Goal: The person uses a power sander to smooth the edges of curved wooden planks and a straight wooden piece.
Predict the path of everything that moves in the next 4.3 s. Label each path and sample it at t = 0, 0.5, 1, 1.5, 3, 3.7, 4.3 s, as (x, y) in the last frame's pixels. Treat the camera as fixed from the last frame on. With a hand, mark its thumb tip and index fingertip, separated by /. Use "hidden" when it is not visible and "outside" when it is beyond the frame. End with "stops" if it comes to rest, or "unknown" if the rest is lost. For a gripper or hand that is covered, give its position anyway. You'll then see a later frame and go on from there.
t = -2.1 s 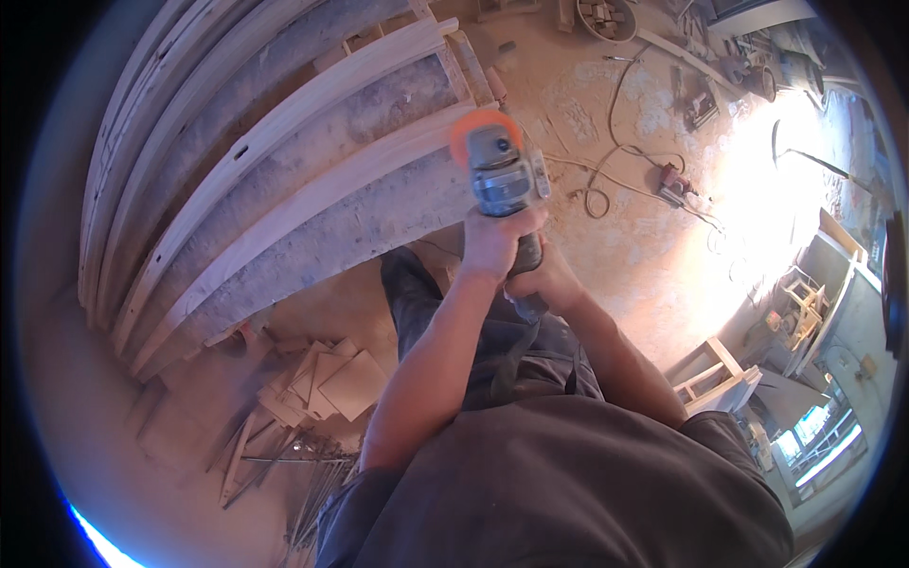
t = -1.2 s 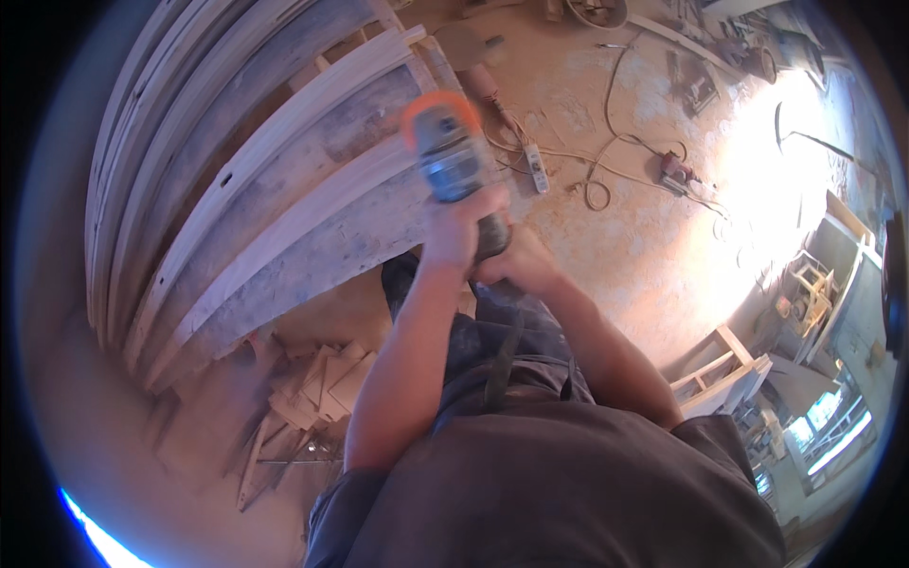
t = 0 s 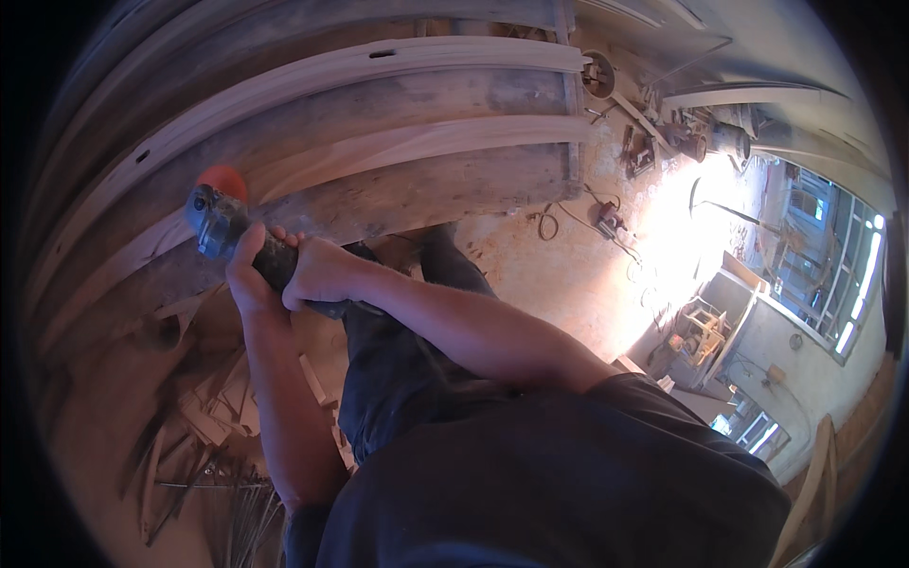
angle grinder with orange sanding disc: (259, 253) (490, 196) (544, 190) (259, 249) (512, 198) (194, 255) (86, 337)
left hand: (259, 228)/(267, 227) (523, 199)/(514, 200) (572, 193)/(562, 197) (270, 240)/(275, 242) (540, 206)/(528, 204) (195, 260)/(200, 259) (77, 327)/(83, 324)
right hand: (295, 299)/(292, 264) (502, 269)/(492, 252) (537, 253)/(529, 226) (281, 318)/(289, 302) (490, 255)/(478, 245) (212, 321)/(219, 292) (106, 364)/(107, 348)

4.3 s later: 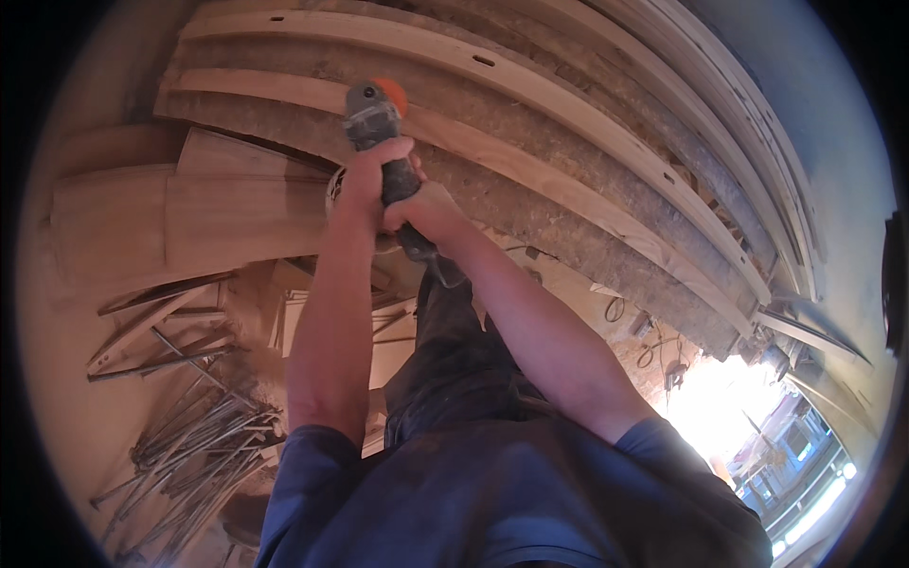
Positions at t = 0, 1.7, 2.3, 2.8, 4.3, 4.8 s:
angle grinder with orange sanding disc: (391, 165) (299, 210) (397, 259) (453, 252) (294, 116) (293, 126)
long slotted wooden plank: (504, 160) (504, 160) (530, 160) (580, 196) (574, 203) (574, 203)
left hand: (410, 146)/(413, 152) (299, 189)/(310, 188) (410, 242)/(411, 243) (479, 241)/(472, 242) (308, 94)/(315, 100) (304, 99)/(311, 106)
right hand: (390, 221)/(391, 203) (486, 175)/(506, 132) (604, 233)/(618, 206) (680, 283)/(693, 264) (300, 127)/(308, 127) (290, 136)/(304, 132)

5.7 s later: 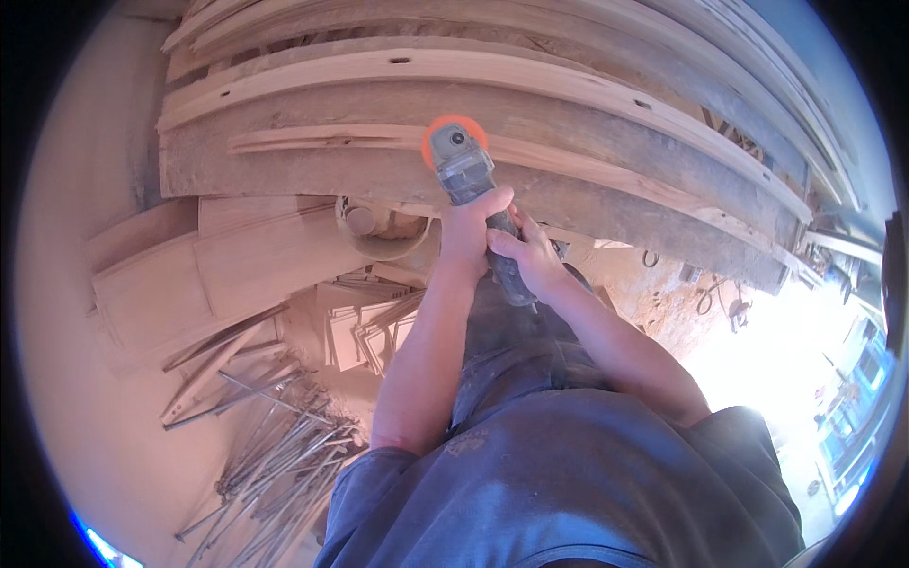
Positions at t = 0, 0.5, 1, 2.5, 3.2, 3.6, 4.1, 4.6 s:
angle grinder with orange sanding disc: (483, 209) (626, 249) (461, 202) (567, 234) (560, 226) (650, 252) (724, 281) (738, 290)
left hand: (505, 194)/(505, 200) (644, 251)/(634, 249) (479, 190)/(478, 195) (590, 219)/(586, 222) (584, 211)/(578, 208) (669, 248)/(664, 247) (738, 283)/(731, 279) (746, 295)/(738, 290)
right hand: (490, 235)/(496, 215) (627, 271)/(617, 267) (471, 229)/(473, 220) (574, 257)/(571, 235) (574, 255)/(571, 230) (659, 283)/(651, 259) (727, 306)/(717, 286) (738, 314)/(731, 299)

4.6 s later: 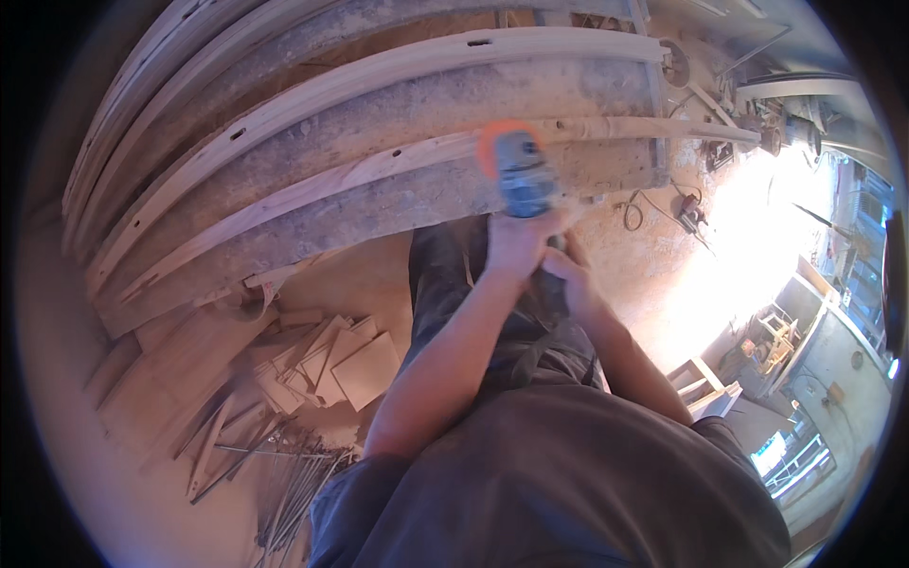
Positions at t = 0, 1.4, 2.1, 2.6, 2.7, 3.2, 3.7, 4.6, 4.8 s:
angle grinder with orange sanding disc: (534, 217) (348, 240) (552, 200) (667, 183) (689, 182) (700, 177) (706, 182) (482, 199) (373, 220)
left hand: (549, 219)/(540, 216) (361, 223)/(368, 221) (575, 196)/(573, 196) (686, 190)/(680, 190) (704, 189)/(695, 187) (714, 187)/(702, 184) (721, 190)/(708, 185) (506, 191)/(504, 191) (397, 204)/(408, 207)
right hand: (538, 255)/(536, 233) (377, 289)/(381, 238) (570, 256)/(562, 213) (667, 229)/(660, 202) (681, 222)/(674, 199) (692, 213)/(684, 197) (694, 213)/(687, 199) (496, 257)/(498, 213) (410, 272)/(418, 226)

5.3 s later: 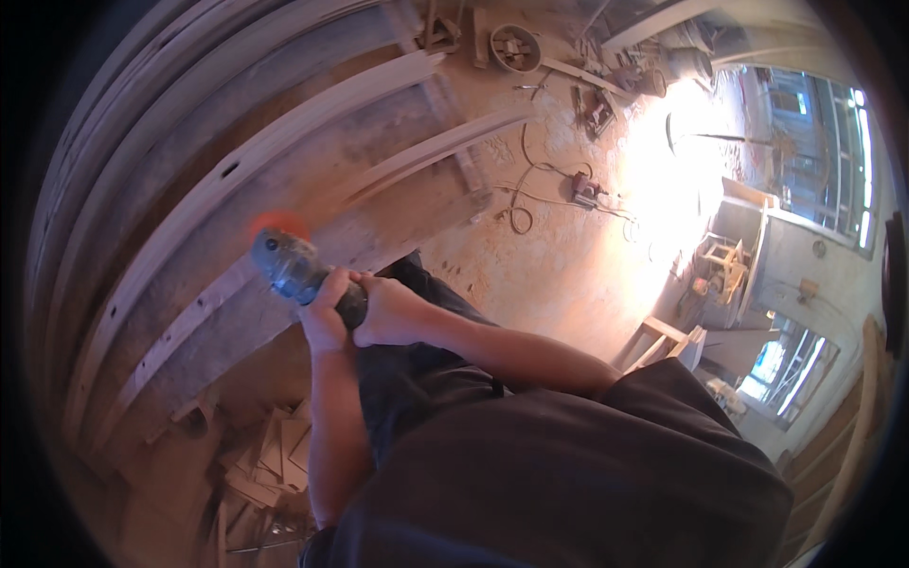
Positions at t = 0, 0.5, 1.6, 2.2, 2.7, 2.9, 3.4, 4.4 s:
angle grinder with orange sanding disc: (321, 287) (557, 172) (176, 390) (291, 319) (217, 357) (174, 394) (115, 449) (135, 436)
left hand: (341, 273)/(343, 273) (575, 170)/(563, 175) (169, 377)/(177, 372) (301, 315)/(297, 308) (216, 355)/(220, 350) (166, 394)/(171, 388) (105, 443)/(109, 440) (129, 435)/(132, 429)
right hand: (357, 334)/(355, 286) (546, 210)/(538, 203) (205, 419)/(198, 380) (323, 371)/(316, 345) (252, 398)/(247, 375) (207, 425)/(202, 407) (131, 464)/(129, 448) (151, 412)/(146, 395)

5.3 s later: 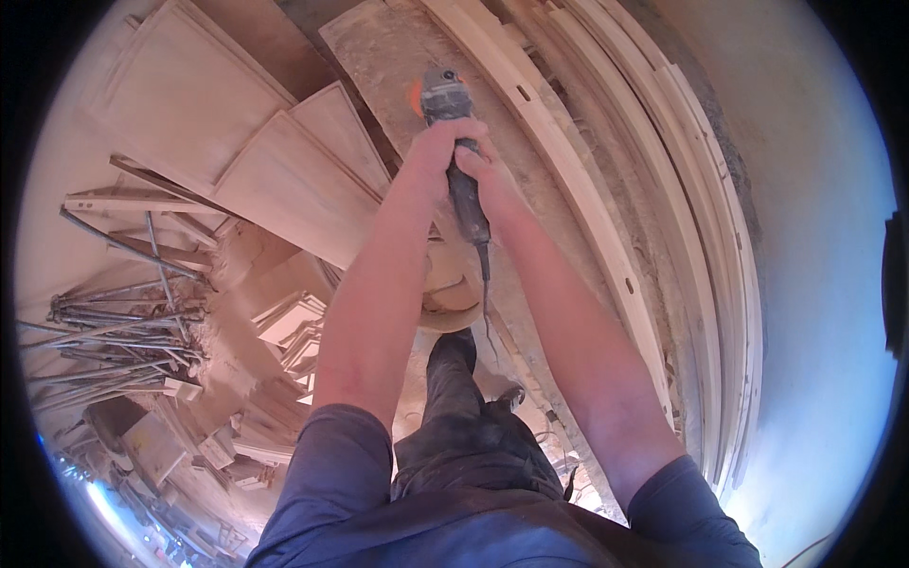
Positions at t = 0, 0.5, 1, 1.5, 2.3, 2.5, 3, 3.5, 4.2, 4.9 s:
angle grinder with orange sanding disc: (457, 153) (545, 334) (594, 470) (570, 482) (378, 485) (398, 504) (434, 534) (435, 529) (431, 543) (468, 518)
long slotted wooden plank: (533, 348) (533, 348) (533, 348) (533, 348) (615, 420) (600, 436) (627, 499) (675, 469) (727, 380) (720, 402)
left hand: (480, 130)/(481, 137) (568, 334)/(563, 334) (605, 475)/(601, 472) (585, 479)/(579, 476) (368, 474)/(370, 473) (385, 499)/(389, 494) (427, 532)/(424, 525) (421, 530)/(419, 524) (421, 543)/(415, 535) (472, 514)/(466, 506)
right hand: (459, 156)/(454, 154) (546, 356)/(541, 338) (588, 482)/(586, 469) (615, 468)/(641, 464) (613, 450)/(627, 437) (601, 471)/(606, 453) (614, 521)/(616, 506) (653, 493)/(660, 469) (713, 400)/(719, 386) (634, 451)/(649, 430)

